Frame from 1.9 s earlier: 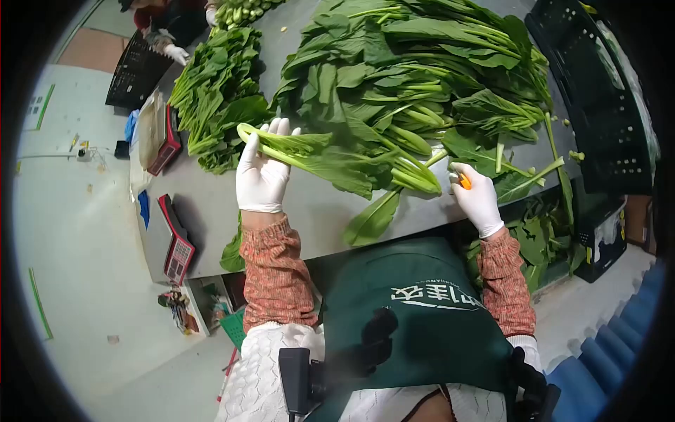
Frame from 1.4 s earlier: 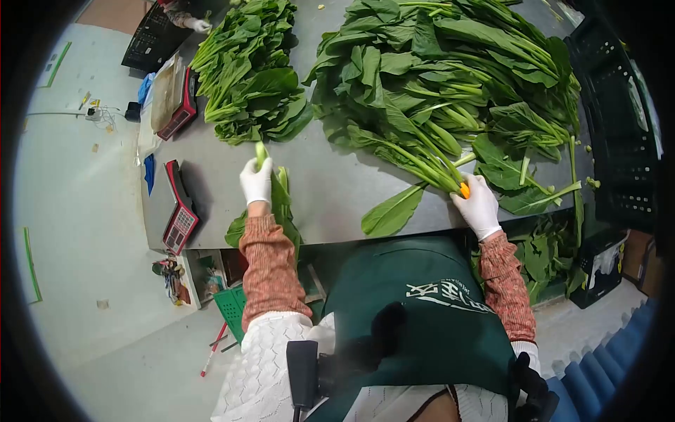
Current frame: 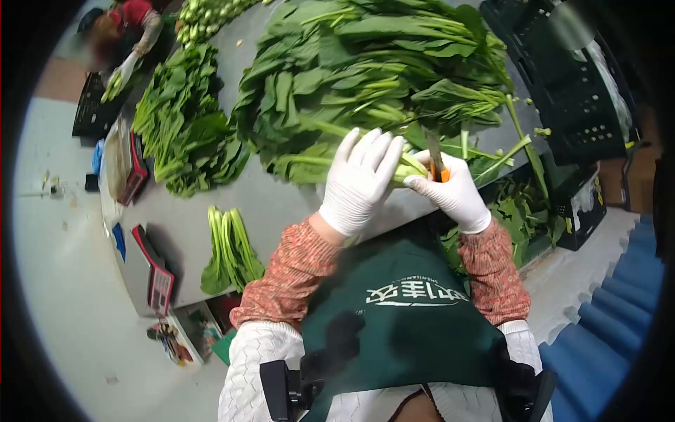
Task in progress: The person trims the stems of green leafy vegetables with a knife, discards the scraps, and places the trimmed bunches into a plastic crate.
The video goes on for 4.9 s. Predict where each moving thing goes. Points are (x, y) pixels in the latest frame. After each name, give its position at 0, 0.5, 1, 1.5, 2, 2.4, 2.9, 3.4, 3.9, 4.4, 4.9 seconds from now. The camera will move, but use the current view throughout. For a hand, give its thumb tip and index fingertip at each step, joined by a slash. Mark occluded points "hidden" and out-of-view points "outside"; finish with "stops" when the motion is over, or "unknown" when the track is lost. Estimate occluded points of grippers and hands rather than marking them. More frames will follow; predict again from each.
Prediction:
orange utility knife: (440, 169) (453, 161) (465, 139) (478, 139) (458, 143) (524, 126) (459, 140) (433, 158) (424, 175) (425, 180) (422, 181)
leafy green stalk with thick base: (353, 167) (412, 152) (415, 138) (407, 152) (395, 157) (306, 151) (255, 198) (231, 246) (233, 248) (224, 234) (199, 187)
small bundle of trimmed greens: (236, 251) (236, 251) (236, 251) (236, 251) (236, 251) (236, 251) (236, 251) (236, 251) (220, 254) (209, 246) (182, 191)
left hand: (388, 177)/(398, 142) (416, 153)/(430, 120) (424, 137)/(432, 108) (441, 163)/(438, 135) (418, 146)/(418, 135) (275, 106)/(295, 91) (224, 168)/(229, 152) (224, 231)/(209, 222) (247, 239)/(208, 233) (216, 223)/(206, 228) (181, 189)/(187, 194)
right hand: (407, 179)/(410, 167) (445, 150)/(455, 127) (439, 137)/(444, 124) (455, 133)/(447, 110) (438, 153)/(446, 136) (508, 122)/(516, 110) (442, 138)/(451, 108) (422, 161)/(421, 133) (413, 175)/(412, 152) (413, 182)/(414, 162) (409, 181)/(414, 167)

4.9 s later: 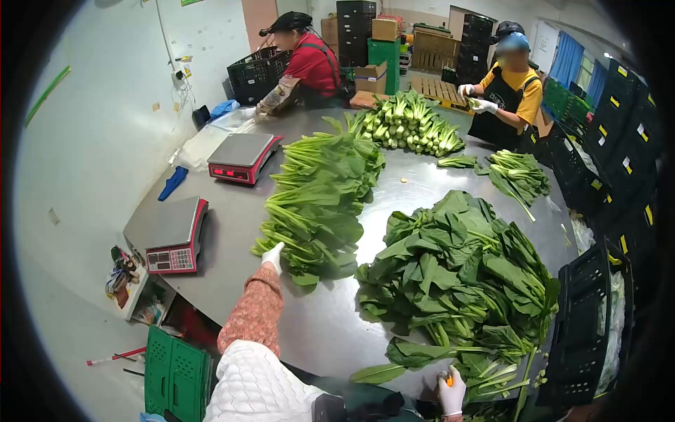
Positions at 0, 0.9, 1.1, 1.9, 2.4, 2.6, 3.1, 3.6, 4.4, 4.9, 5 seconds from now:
orange utility knife: (449, 380) (438, 381) (436, 380) (404, 374) (400, 371) (397, 365) stops
left hand: (284, 241)/(280, 246) (279, 244)/(276, 247) (283, 241)/(277, 243) (302, 282)/(300, 282) (316, 298)/(315, 298) (319, 301)/(318, 298) stops
right hand: (443, 375)/(450, 368) (428, 380)/(437, 370) (427, 381)/(436, 369) (401, 377)/(405, 356) (395, 371)/(404, 346) (393, 367)/(399, 346) stops

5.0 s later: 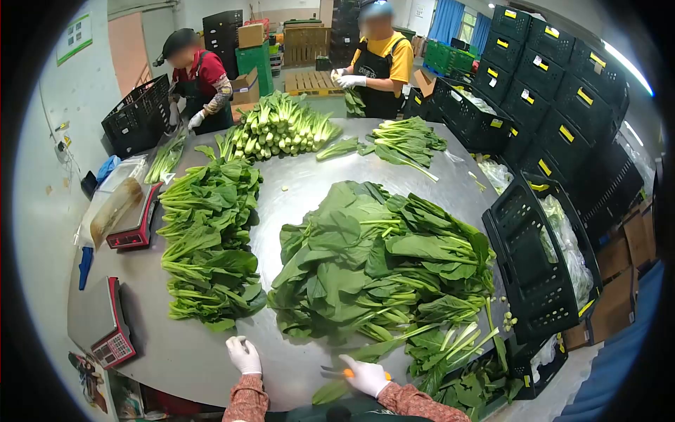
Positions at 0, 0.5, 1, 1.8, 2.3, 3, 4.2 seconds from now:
orange utility knife: (349, 372) (349, 373) (350, 374) (426, 380) (491, 394) (484, 388) (480, 327)
loose oval green leaf: (331, 391) (331, 391) (331, 391) (403, 396) hidden hidden hidden
heap of leaf and stem scraps: (441, 353) (441, 353) (441, 353) (455, 358) (481, 383) (495, 401) (495, 401)
long-stemmed outer leaf: (376, 350) (376, 350) (376, 350) (414, 345) (463, 377) hidden hidden
left hand: (248, 344)/(245, 340) (246, 343)/(244, 340) (247, 343)/(244, 340) (306, 362)/(303, 354) (316, 363)/(314, 355) (310, 370)/(307, 362) (400, 359)/(406, 352)
right hand: (347, 374)/(342, 355) (346, 376)/(342, 358) (348, 375)/(344, 356) (427, 379)/(425, 370) (489, 394)/(494, 386) (481, 390)/(485, 383) (485, 298)/(475, 308)

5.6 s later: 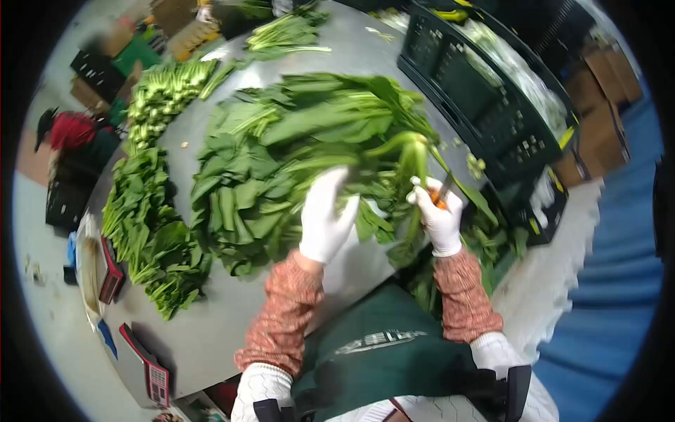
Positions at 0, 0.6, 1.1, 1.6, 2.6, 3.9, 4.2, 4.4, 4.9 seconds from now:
orange utility knife: (439, 197) (485, 235) (481, 226) (526, 226) (520, 219) (495, 201) (475, 194) (490, 187) (517, 166)
leafy green stalk with pale base: (409, 174) (436, 197) (429, 219) (473, 215) (391, 185) (420, 200) (414, 203) (401, 193) (377, 176)
green stalk with frilly leaves: hidden hidden hidden hidden (443, 179) (440, 205) (433, 206) (428, 196) (387, 178)
long green outer leaf stem: hidden (466, 211) (457, 237) (494, 250) (494, 247) (490, 264) hidden hidden hidden
left hand: (351, 199)/(345, 172) (466, 197)/(465, 170) (469, 228)/(473, 214) (509, 230)/(508, 211) (405, 139)/(408, 122) (459, 196)/(463, 174) (456, 205)/(461, 184) (445, 190)/(442, 166) (410, 156)/(401, 142)
right hand: (418, 192)/(417, 181) (472, 220)/(467, 215) (477, 225)/(477, 217) (513, 226)/(515, 209) (509, 218)/(507, 205) (492, 203)/(494, 176) (479, 198)/(475, 177) (474, 186)/(471, 177) (502, 160)/(493, 160)

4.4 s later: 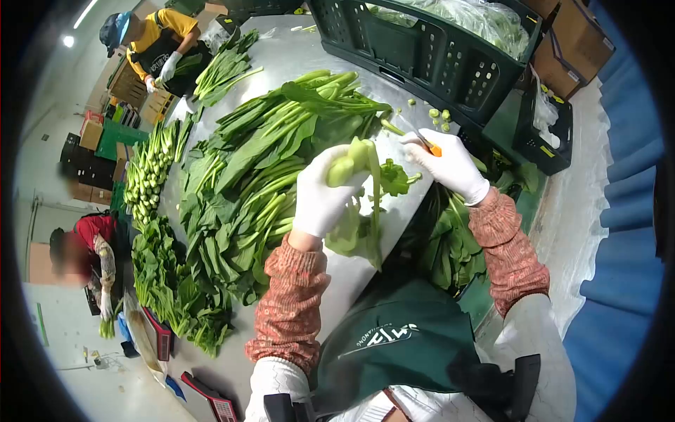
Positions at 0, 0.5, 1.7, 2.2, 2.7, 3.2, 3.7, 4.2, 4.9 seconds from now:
orange utility knife: (431, 148) (442, 113) (395, 175) (435, 193) (449, 209) (446, 219) (443, 229) (395, 229) (371, 251)
leafy green stalk with pale base: (342, 190) (322, 179) (322, 233) (264, 297) (243, 321) (187, 310) (195, 308) stops
green stalk with frilly leaves: (364, 185) (326, 180) (305, 198) (253, 284) (234, 314) (179, 305) (187, 302) stops
cluster of outer leaf stems: (376, 206) (400, 191) (430, 251) hidden hidden hidden hidden hidden hidden
left hand: (365, 178)/(353, 153) (326, 155)/(314, 144) (252, 211)/(260, 190) (208, 305)/(205, 279) (191, 335)/(189, 315) (168, 338)/(173, 337) (175, 335)/(181, 333) (184, 338)/(184, 334) (158, 321)/(162, 322)
right hand: (409, 154)/(405, 145) (415, 116)/(410, 119) (386, 184)/(382, 161) (435, 201)/(432, 189) (446, 213)/(443, 198) (443, 222)/(441, 208) (442, 232)/(438, 217) (390, 230)/(380, 218) (369, 256)/(362, 244)

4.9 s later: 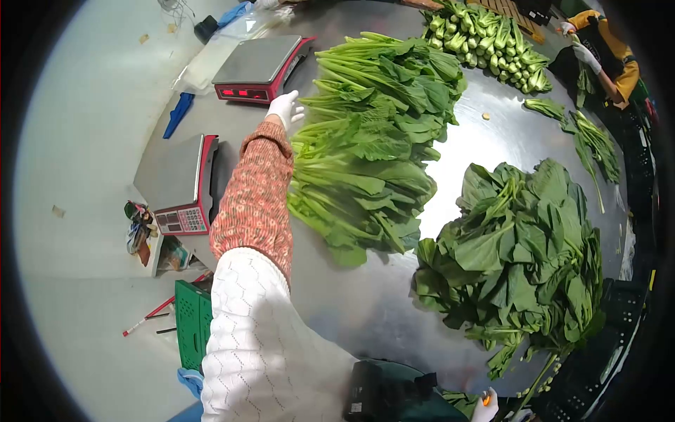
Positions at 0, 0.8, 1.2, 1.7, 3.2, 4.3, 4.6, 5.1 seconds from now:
orange utility knife: (486, 400) (495, 391) outside outside (498, 399) (468, 395) outside outside
thin leafy green sprig: (343, 109) (382, 170) (479, 420) outside hidden hidden hidden hidden
broad-leaved green bunch: hidden hidden (468, 301) (468, 301) (404, 346) (412, 355) (486, 390) (479, 411)
left hand: (297, 91)/(294, 93) (273, 139)/(283, 133) (502, 413)/(503, 408) (481, 398)/(488, 386) (407, 384)/(429, 366) (447, 396)/(455, 372) outside/(518, 412) outside
right hand: (482, 398)/(489, 390) (493, 387)/(498, 380) outside/(507, 416) outside/(496, 419) (516, 390)/(507, 373) (466, 387)/(463, 385) outside outside

